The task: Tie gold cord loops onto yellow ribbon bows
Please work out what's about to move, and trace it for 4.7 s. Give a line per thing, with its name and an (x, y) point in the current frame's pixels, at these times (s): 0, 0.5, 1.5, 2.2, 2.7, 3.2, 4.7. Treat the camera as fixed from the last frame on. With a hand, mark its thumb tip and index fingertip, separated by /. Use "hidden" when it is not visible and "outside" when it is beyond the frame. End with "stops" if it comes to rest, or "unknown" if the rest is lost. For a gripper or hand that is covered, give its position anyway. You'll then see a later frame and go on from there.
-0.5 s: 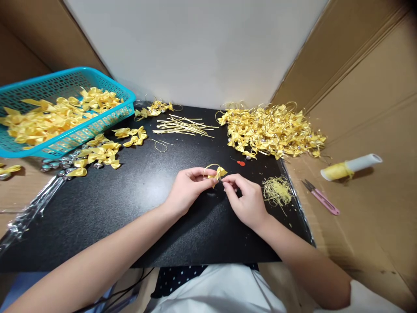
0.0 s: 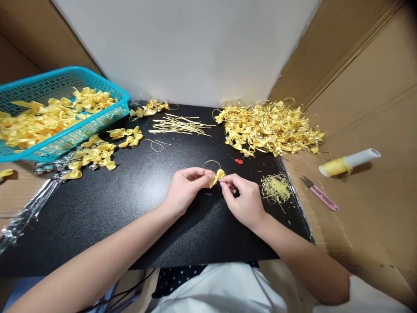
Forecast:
right hand: (224, 184)/(219, 187) (224, 184)/(220, 187) (223, 183)/(220, 187) (220, 182)/(220, 186) (217, 179)/(217, 187) stops

